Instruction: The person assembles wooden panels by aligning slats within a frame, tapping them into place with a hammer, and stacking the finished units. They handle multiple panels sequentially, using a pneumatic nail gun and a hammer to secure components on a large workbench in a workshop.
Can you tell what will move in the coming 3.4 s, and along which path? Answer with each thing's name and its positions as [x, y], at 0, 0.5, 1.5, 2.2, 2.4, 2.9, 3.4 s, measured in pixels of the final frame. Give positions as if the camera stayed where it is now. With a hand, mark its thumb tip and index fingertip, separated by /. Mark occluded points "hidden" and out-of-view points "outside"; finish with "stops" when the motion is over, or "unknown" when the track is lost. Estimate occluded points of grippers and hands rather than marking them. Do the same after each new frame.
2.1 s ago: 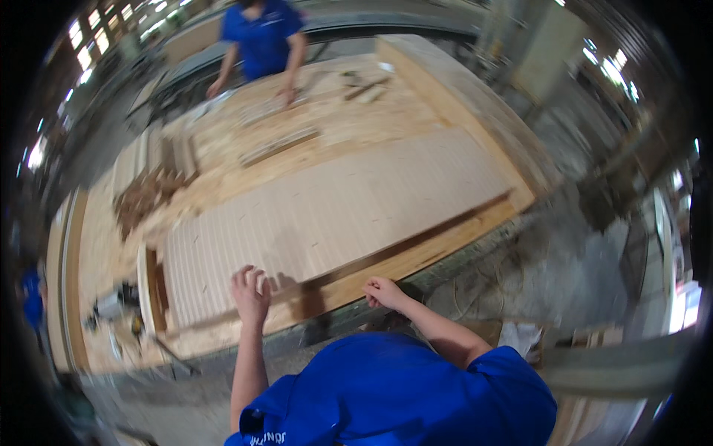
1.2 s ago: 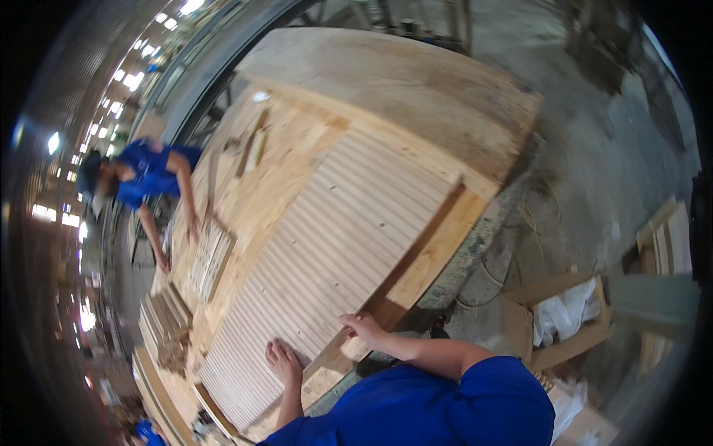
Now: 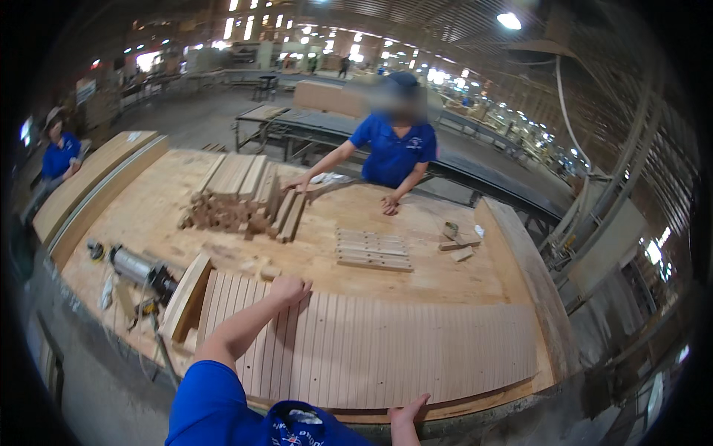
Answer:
slatted wooden panel: [373, 351] outside [63, 376] [39, 318] [37, 310] [41, 255] [53, 215]
left hand: [311, 283]/[299, 290] outside unknown
right hand: [431, 395]/[414, 391] [441, 433]/[417, 412] [112, 356]/[107, 345] [57, 304]/[58, 305] [55, 298]/[57, 299] [53, 266]/[55, 269] [69, 292]/[70, 290]

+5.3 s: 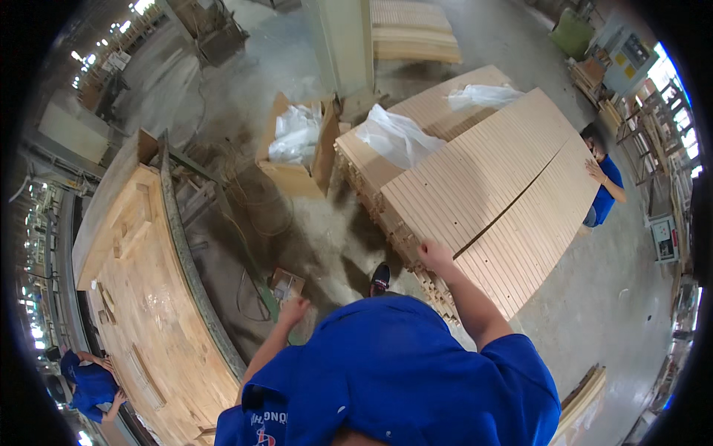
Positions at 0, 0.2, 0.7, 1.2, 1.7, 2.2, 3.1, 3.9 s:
slatted wooden panel: [423, 115] [423, 115] [423, 115] [417, 108] [394, 81] [335, 123] [201, 262] [159, 350]
white foam wrapping sheet: [396, 136] [396, 136] [396, 136] [396, 136] [402, 121] [414, 187] hidden hidden
left hand: [312, 298]/[306, 302] [314, 238]/[312, 246] [358, 166]/[351, 176] [361, 160]/[359, 174] [324, 127]/[324, 133] [228, 174]/[234, 181] [227, 422]/[231, 415] outside
right hand: [419, 250]/[423, 251] [408, 204]/[421, 201] [403, 214]/[426, 209] [402, 214]/[427, 212] [422, 173]/[430, 181] [440, 121]/[439, 129] [265, 123]/[264, 129] [158, 263]/[159, 264]

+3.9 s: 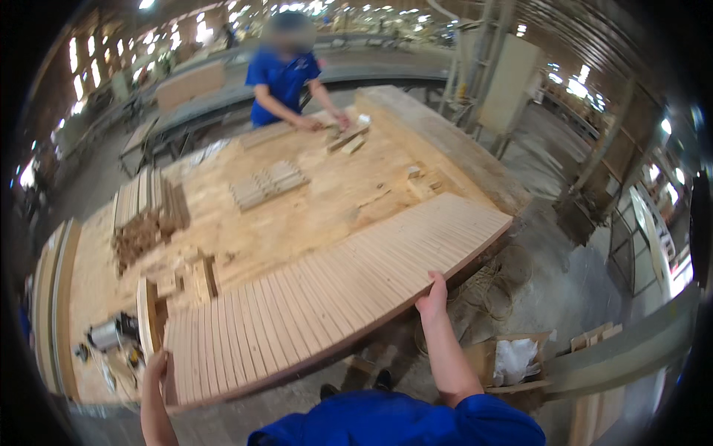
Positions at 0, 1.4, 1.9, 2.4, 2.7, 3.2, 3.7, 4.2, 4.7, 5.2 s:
slatted wooden panel: [340, 295] [323, 293] [328, 297] [332, 301] [331, 299] [310, 278] [306, 268] [314, 265] stops
wooden rail with holes: [274, 194] [274, 194] [284, 196] [288, 196] [291, 196] [264, 217] [271, 298] [280, 306] [401, 237] [471, 198]
wooden rail with holes: [272, 187] [272, 187] [282, 191] [286, 192] [290, 191] [265, 209] [261, 298] [268, 299] [266, 298] [299, 281]
wooden rail with holes: [269, 183] [269, 183] [280, 187] [283, 187] [285, 189] [294, 185] stops
left hand: [164, 344]/[163, 353] [254, 221]/[244, 214] [268, 222]/[253, 211] [274, 224]/[262, 215] [279, 225]/[266, 214] [256, 233]/[245, 228] [288, 335]/[260, 341] [263, 357]/[280, 358] [275, 353]/[288, 349] [322, 333]/[331, 333]
right hand: [429, 271]/[424, 267] [403, 261]/[399, 268] unknown

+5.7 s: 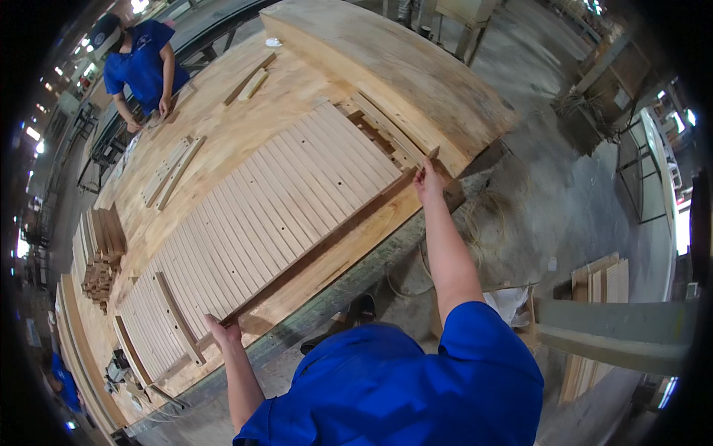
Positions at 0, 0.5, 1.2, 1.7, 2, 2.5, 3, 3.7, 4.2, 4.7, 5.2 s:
wooden rail with holes: [179, 318] [179, 318] [179, 318] [179, 318] [179, 318] [169, 307] [127, 277] [141, 314] stops
left hand: [199, 314]/[216, 306] [210, 303]/[219, 293] [212, 298]/[221, 290] [215, 297]/[224, 287] [237, 298]/[247, 295] [183, 338]/[177, 339] [132, 278]/[132, 270] [136, 306]/[139, 301] [139, 307]/[142, 302] [145, 302]/[137, 295] [197, 304]/[191, 296]
right hand: [423, 155]/[423, 166] [423, 149]/[424, 159] [422, 150]/[422, 160] [428, 155]/[429, 161] [394, 183]/[395, 185] [271, 245]/[275, 244] [235, 271]/[237, 272] stops

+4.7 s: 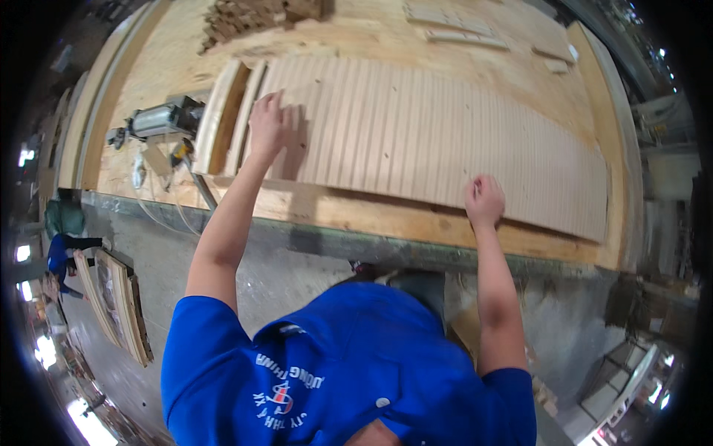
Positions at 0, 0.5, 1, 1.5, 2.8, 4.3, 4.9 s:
slatted wooden panel: [435, 136] [435, 136] [416, 129] [415, 123] [396, 128] stops
mallet with metal handle: [197, 181] [197, 181] [197, 181] [197, 181] [197, 181] [250, 264] [269, 70]
left hand: [289, 112]/[281, 95] [402, 175]/[400, 160] [399, 175]/[396, 165] [404, 175]/[400, 166] [249, 232]/[249, 228] [319, 306]/[326, 308] [200, 240]/[216, 235]
right hand: [472, 180]/[476, 182] [470, 178]/[473, 182] [467, 178]/[471, 184] [471, 169]/[475, 177] [470, 172]/[473, 177] [247, 250]/[242, 266] [260, 88]/[243, 73]

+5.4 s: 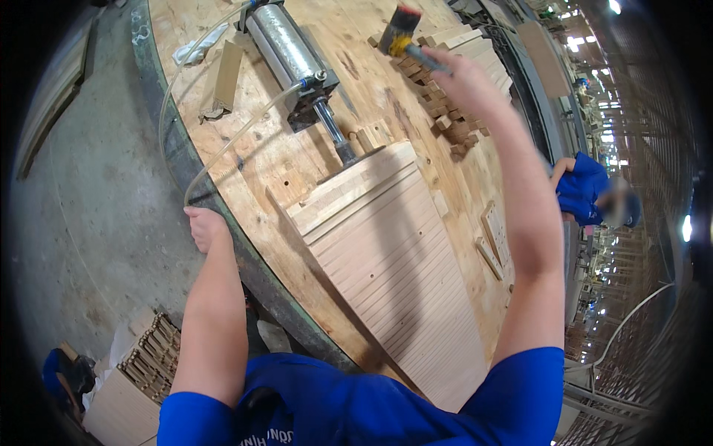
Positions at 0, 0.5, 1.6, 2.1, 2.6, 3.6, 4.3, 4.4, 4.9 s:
mallet with metal handle: [435, 65] [422, 98] [328, 185] [319, 201] [341, 190] [373, 253] [241, 143] [243, 149] [243, 149]
left hand: [189, 208]/[201, 218] [189, 210]/[201, 222] [192, 208]/[209, 216] [194, 209]/[209, 216] [194, 206]/[211, 216] [190, 206]/[205, 217] [180, 336]/[197, 346] [190, 340]/[204, 351] [365, 330]/[362, 325]
right hand: [440, 83]/[427, 58] [433, 108]/[413, 90] [329, 165]/[310, 149] [317, 194]/[291, 188] [352, 195]/[313, 178] [378, 280]/[377, 239] [238, 195]/[241, 176] [243, 250]/[242, 237] [361, 373]/[358, 367]

